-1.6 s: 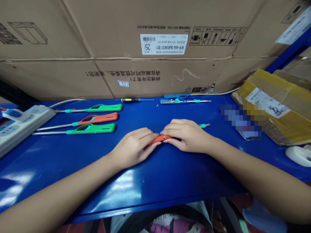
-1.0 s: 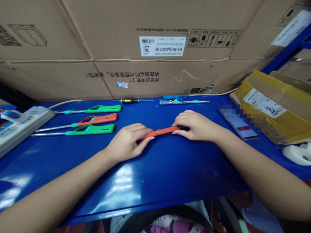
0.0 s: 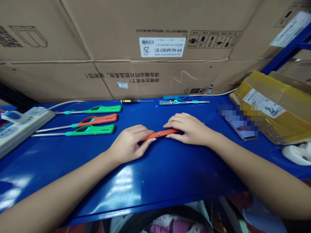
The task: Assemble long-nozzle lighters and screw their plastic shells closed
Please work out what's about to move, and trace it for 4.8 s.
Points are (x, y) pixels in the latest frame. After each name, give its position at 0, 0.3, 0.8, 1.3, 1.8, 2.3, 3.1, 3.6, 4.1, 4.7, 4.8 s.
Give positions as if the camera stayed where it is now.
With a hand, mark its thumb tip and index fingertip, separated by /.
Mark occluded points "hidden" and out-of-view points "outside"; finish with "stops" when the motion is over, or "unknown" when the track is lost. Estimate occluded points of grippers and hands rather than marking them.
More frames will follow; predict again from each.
orange long-nozzle lighter: (170, 131) (167, 132) (169, 134) (166, 136) (167, 134) (163, 136) (168, 127) (166, 127) stops
left hand: (154, 140)/(157, 134) (156, 140)/(159, 134) (154, 127)/(154, 128) (152, 130)/(155, 132) (149, 130)/(152, 132) (153, 131)/(156, 136) (142, 127)/(147, 119) (140, 126)/(148, 122) stops
right hand: (169, 137)/(165, 129) (167, 133)/(167, 134) (163, 143)/(160, 130) (163, 140)/(159, 133) (168, 138)/(160, 132) (164, 139)/(158, 135) (172, 129)/(166, 122) (174, 129)/(171, 124) (173, 131)/(170, 128) stops

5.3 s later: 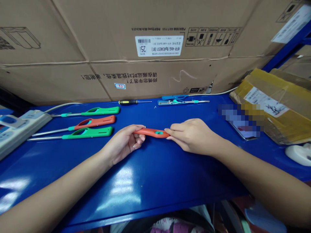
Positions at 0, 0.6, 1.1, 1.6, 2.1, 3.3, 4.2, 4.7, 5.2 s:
orange long-nozzle lighter: (162, 134) (167, 131) (169, 132) (172, 129) (172, 133) (163, 137) (166, 140) stops
left hand: (142, 128)/(145, 128) (151, 136)/(153, 129) (155, 140)/(154, 127) (157, 142)/(158, 135) (153, 135)/(156, 133) (147, 132)/(152, 132) (145, 125)/(145, 125) (146, 131)/(149, 130) (148, 134)/(151, 130)
right hand: (168, 138)/(166, 135) (174, 132)/(173, 130) (174, 129)/(179, 132) (179, 128)/(183, 129) (181, 131)/(180, 130) (154, 106)/(152, 109) (142, 116)/(138, 118) (140, 108)/(136, 102) (139, 106)/(136, 104)

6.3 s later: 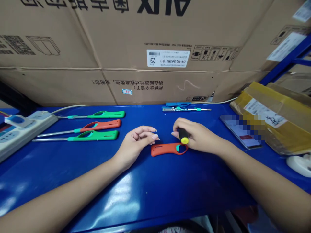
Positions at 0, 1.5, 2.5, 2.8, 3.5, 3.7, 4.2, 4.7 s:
black and yellow screwdriver: (183, 135) (200, 123) (199, 122) (197, 119) (191, 117) stops
tiny metal screw: hidden (160, 140) (161, 139) (159, 137) (156, 134) stops
left hand: (159, 137)/(156, 131) (161, 140)/(161, 135) (160, 139)/(159, 135) (159, 138)/(158, 133) (157, 134)/(154, 131) stops
right hand: (175, 135)/(176, 136) (200, 112)/(197, 119) (199, 115)/(196, 115) (193, 116)/(201, 110) (197, 114)/(198, 109) (197, 114)/(199, 109) (200, 113)/(200, 108) (199, 113)/(201, 108)

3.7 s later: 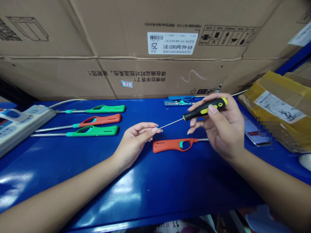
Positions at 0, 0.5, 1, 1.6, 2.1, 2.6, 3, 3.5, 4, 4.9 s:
orange long-nozzle lighter: (182, 144) (182, 144) (182, 144) (182, 144) (190, 146) (193, 149) stops
black and yellow screwdriver: (201, 111) (203, 110) (203, 111) (209, 108) (208, 115) (194, 126) (190, 129) (188, 131) (186, 133) (174, 132)
tiny metal screw: (158, 129) (160, 129) (160, 129) (161, 130) (171, 146) (167, 153) (166, 156) (164, 157) (163, 157) hidden
left hand: (159, 129)/(157, 126) (159, 130)/(158, 126) (160, 130)/(158, 127) (155, 127)/(157, 124) (170, 159)/(172, 142) (173, 160)/(175, 143) (174, 161)/(174, 143) (172, 161)/(172, 143) (172, 161)/(172, 142) (172, 162)/(170, 147)
right hand: (207, 107)/(208, 102) (210, 106)/(210, 101) (210, 107)/(211, 101) (217, 103)/(219, 97) (213, 106)/(210, 95) (194, 125)/(187, 106) (186, 132)/(181, 112) (185, 134)/(179, 115) (181, 137)/(175, 118) (175, 132)/(156, 111)

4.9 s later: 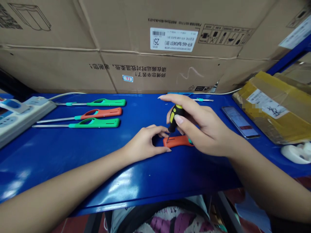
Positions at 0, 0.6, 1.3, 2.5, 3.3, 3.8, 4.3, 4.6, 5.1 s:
black and yellow screwdriver: (175, 119) (172, 121) (179, 121) (179, 122) (179, 124) (177, 123) (178, 124) (182, 123) (179, 123)
right hand: (176, 119)/(160, 100) (174, 125)/(157, 106) (184, 123)/(168, 102) (175, 126)/(174, 113) (177, 131)/(182, 121) (175, 134)/(176, 116) (180, 131)/(174, 117) (173, 133)/(178, 115) (178, 131)/(178, 116)

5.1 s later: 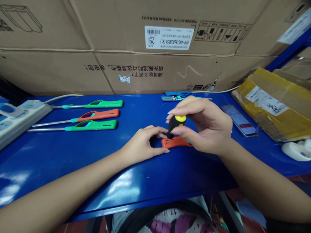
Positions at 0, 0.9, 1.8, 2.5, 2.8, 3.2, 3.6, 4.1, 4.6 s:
orange long-nozzle lighter: (186, 142) (183, 142) (182, 142) (180, 144) (182, 142) (185, 142) (178, 144) (180, 145) (186, 142)
black and yellow screwdriver: (174, 125) (171, 125) (171, 128) (174, 127) (171, 128) (176, 129) (175, 131) (174, 130) (200, 104)
left hand: (169, 151)/(169, 136) (170, 151)/(169, 135) (169, 151)/(169, 136) (170, 152)/(170, 136) (169, 151)/(168, 136) (170, 151)/(169, 138) (170, 152)/(170, 135) (170, 152)/(170, 135) (162, 149)/(169, 135)
right hand: (174, 133)/(173, 117) (173, 132)/(166, 118) (173, 137)/(172, 125) (168, 139)/(172, 122) (173, 137)/(170, 123) (177, 136)/(179, 120) (168, 144)/(174, 126) (169, 142)/(171, 122) (207, 90)/(200, 82)

